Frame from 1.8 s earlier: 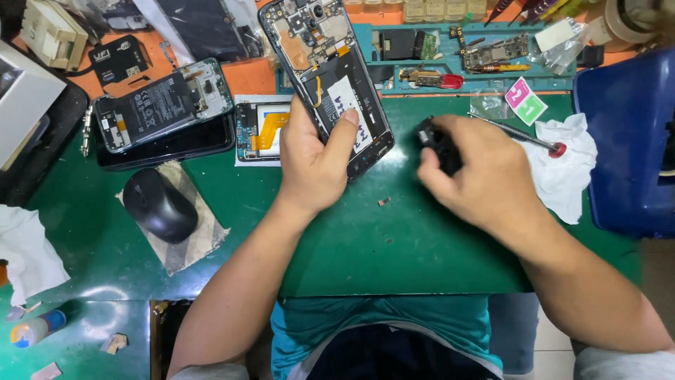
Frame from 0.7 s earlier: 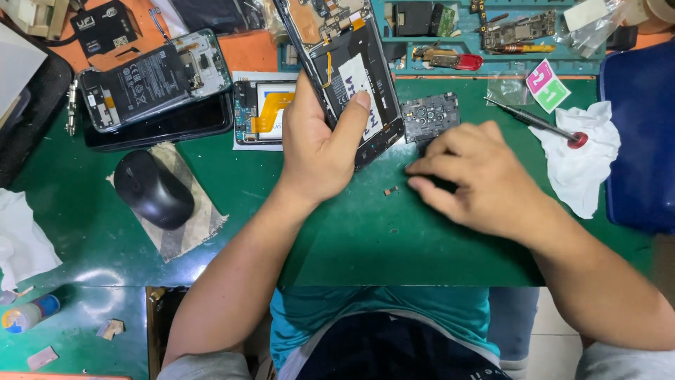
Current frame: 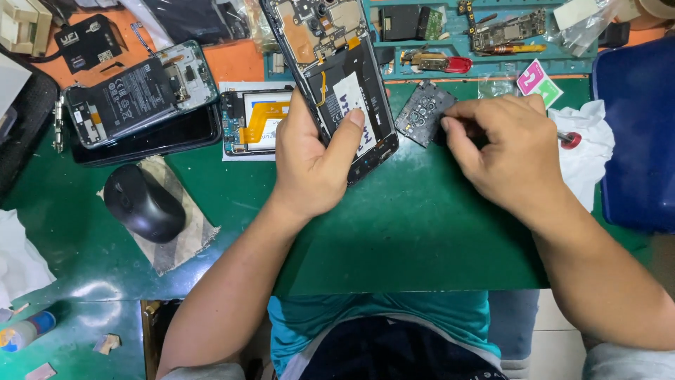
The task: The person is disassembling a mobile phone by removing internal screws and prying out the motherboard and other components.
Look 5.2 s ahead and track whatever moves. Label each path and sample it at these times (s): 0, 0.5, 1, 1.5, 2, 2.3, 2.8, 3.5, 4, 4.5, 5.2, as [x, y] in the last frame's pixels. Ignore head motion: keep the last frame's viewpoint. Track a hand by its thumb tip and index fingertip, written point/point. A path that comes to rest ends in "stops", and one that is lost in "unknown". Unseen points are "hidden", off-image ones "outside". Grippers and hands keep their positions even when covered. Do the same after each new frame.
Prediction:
opened phone with handwritten white label: [332, 87] [330, 85] [332, 85] [332, 85] [353, 87] [358, 88] [351, 87] [351, 87] [346, 85] [363, 96] [438, 158]
left hand: [355, 113]/[340, 75] [352, 114]/[343, 77] [354, 115]/[345, 79] [354, 116]/[342, 80] [366, 129]/[364, 81] [367, 131]/[368, 83] [364, 128]/[364, 81] [359, 128]/[357, 83] [357, 126]/[354, 84] [372, 139]/[369, 94] [430, 192]/[441, 127]
right hand: [449, 120]/[453, 118] [441, 119]/[442, 114] [432, 119]/[436, 113] [426, 118]/[438, 115] [434, 121]/[441, 116] [450, 115]/[442, 111] [444, 111]/[443, 114] [424, 122]/[421, 124] [436, 123]/[423, 116] [440, 110]/[437, 111] [464, 123]/[468, 126]

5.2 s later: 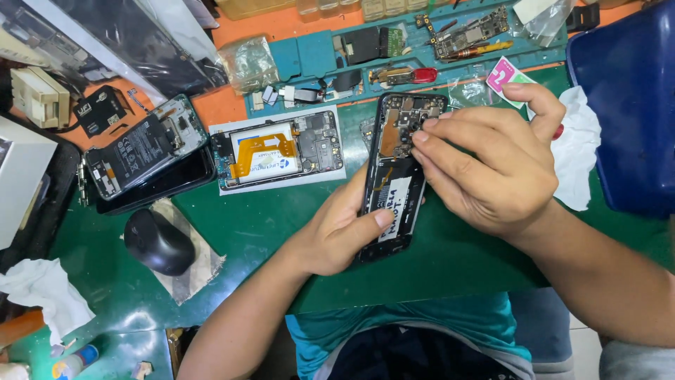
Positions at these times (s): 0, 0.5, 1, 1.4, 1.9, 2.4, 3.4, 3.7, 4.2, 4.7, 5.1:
opened phone with handwritten white label: [399, 174] [398, 175] [399, 181] [397, 180] [400, 181] [301, 121] [309, 123] [311, 124] [317, 126] [348, 144] [392, 170]
left hand: [391, 210]/[402, 143] [399, 212]/[404, 136] [399, 217]/[405, 138] [396, 210]/[403, 136] [395, 210]/[407, 139] [300, 145]/[312, 91] [306, 144]/[312, 95] [313, 147]/[320, 94] [317, 152]/[323, 101] [347, 182]/[360, 118] [389, 207]/[401, 152]
right hand: [415, 140]/[418, 143] [411, 143]/[418, 144] [413, 153]/[420, 151] [409, 138]/[418, 145] [414, 147]/[425, 137] [416, 130]/[405, 122] [381, 151]/[375, 140] [372, 154]/[377, 138] [395, 158]/[377, 119] [398, 136]/[400, 110] [418, 140]/[425, 133]

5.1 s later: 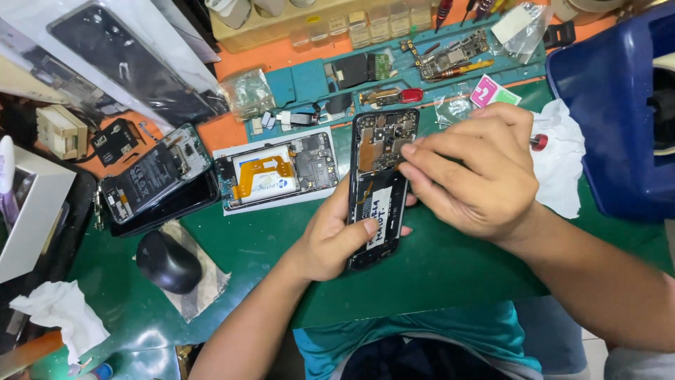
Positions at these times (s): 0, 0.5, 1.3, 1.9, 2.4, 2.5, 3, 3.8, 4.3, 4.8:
opened phone with handwritten white label: [380, 188] [391, 186] [393, 191] [296, 146] [306, 148] [306, 149] [323, 168] [331, 188] stops
left hand: [378, 223]/[389, 170] [400, 222]/[394, 159] [396, 219]/[403, 167] [312, 171]/[296, 122] [319, 173]/[310, 124] [319, 175]/[312, 127] [321, 214]/[347, 147] [323, 238]/[359, 168] stops
right hand: [399, 161]/[405, 154] [397, 153]/[406, 158] [412, 147]/[419, 153] [403, 160]/[406, 165] [379, 156]/[374, 144] [378, 157]/[373, 145] [380, 162]/[384, 154] [387, 154]/[401, 163] [387, 150]/[401, 159] [383, 159]/[402, 170]

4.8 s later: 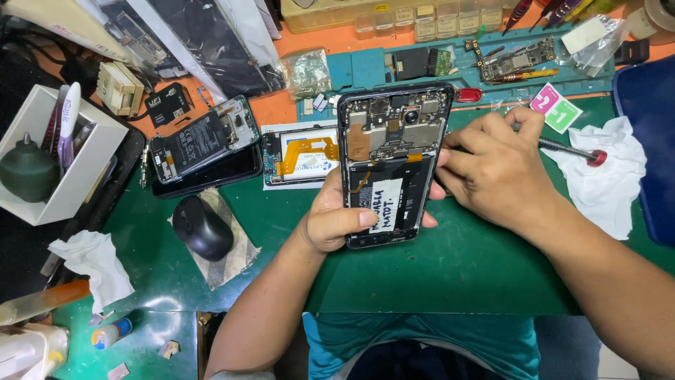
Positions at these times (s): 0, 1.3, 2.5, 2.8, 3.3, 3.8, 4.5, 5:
opened phone with handwritten white label: [391, 169] [392, 170] [425, 181] [426, 180] [402, 239] [379, 233] [376, 239] [373, 245]
black screwdriver with red cap: [557, 147] [557, 147] [557, 147] [557, 147] [524, 135] [534, 98] [553, 161] [567, 238]
pink and green numbered sticker: [555, 108] [555, 108] [555, 108] [555, 108] [555, 108] [528, 84] [539, 90] [539, 90]
left hand: [376, 218]/[417, 157] [376, 218]/[418, 159] [413, 219]/[437, 161] [414, 218]/[437, 162] [393, 243]/[417, 203] [373, 236]/[386, 195] [374, 240]/[364, 211] [380, 264]/[368, 207]
right hand: [432, 152]/[450, 166] [433, 154]/[451, 168] [472, 177]/[489, 131] [471, 173]/[488, 129] [542, 124]/[544, 115] [540, 101]/[551, 93] [548, 174]/[553, 153] [591, 253]/[599, 239]

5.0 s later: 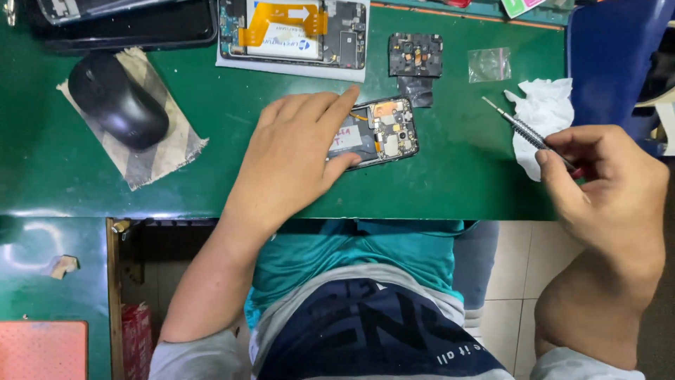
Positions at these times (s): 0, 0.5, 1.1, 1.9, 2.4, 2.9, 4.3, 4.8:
opened phone with handwritten white label: [353, 137] [343, 125] [343, 109] [357, 109] [412, 96] [395, 97] [377, 119] [387, 119]
black screwdriver with red cap: [533, 137] [505, 112] [460, 115] [450, 109] [444, 112] [460, 109] [441, 100] [463, 94]
left hand: [356, 162]/[354, 91] [363, 169]/[347, 102] [362, 166]/[347, 102] [381, 146]/[401, 52] [448, 123]/[473, 5] [415, 122]/[462, 2] [430, 126]/outside [405, 120]/[462, 24]
right hand: [547, 152]/[556, 139] [512, 113]/[544, 105] [467, 122]/[494, 115] [446, 111]/[446, 110] [453, 115]/[435, 103] [448, 113]/[432, 109] [425, 122]/[454, 74] [452, 100]/[488, 56]

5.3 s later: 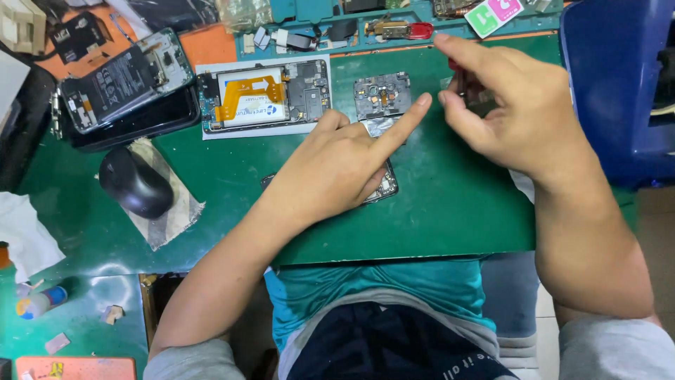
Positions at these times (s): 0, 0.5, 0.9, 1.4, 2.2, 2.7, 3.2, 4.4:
opened phone with handwritten white label: [364, 188] [413, 197] [413, 197] [333, 178] [297, 201] [294, 201] [326, 181] [346, 86]
black screwdriver with red cap: [462, 82] [481, 78] [478, 78] stops
left hand: [376, 168]/[423, 105] [386, 166]/[436, 112] [373, 101]/[404, 38] [360, 153]/[359, 64] [343, 154]/[360, 85] [337, 152]/[363, 83] [337, 224]/[341, 118] [365, 123]/[366, 66]
right hand: [451, 88]/[439, 44] [471, 86]/[461, 31] [470, 88]/[465, 32] [397, 142]/[400, 140] [375, 161]/[394, 179] [366, 166]/[383, 172] [400, 85]/[403, 90] [403, 108]/[394, 65]

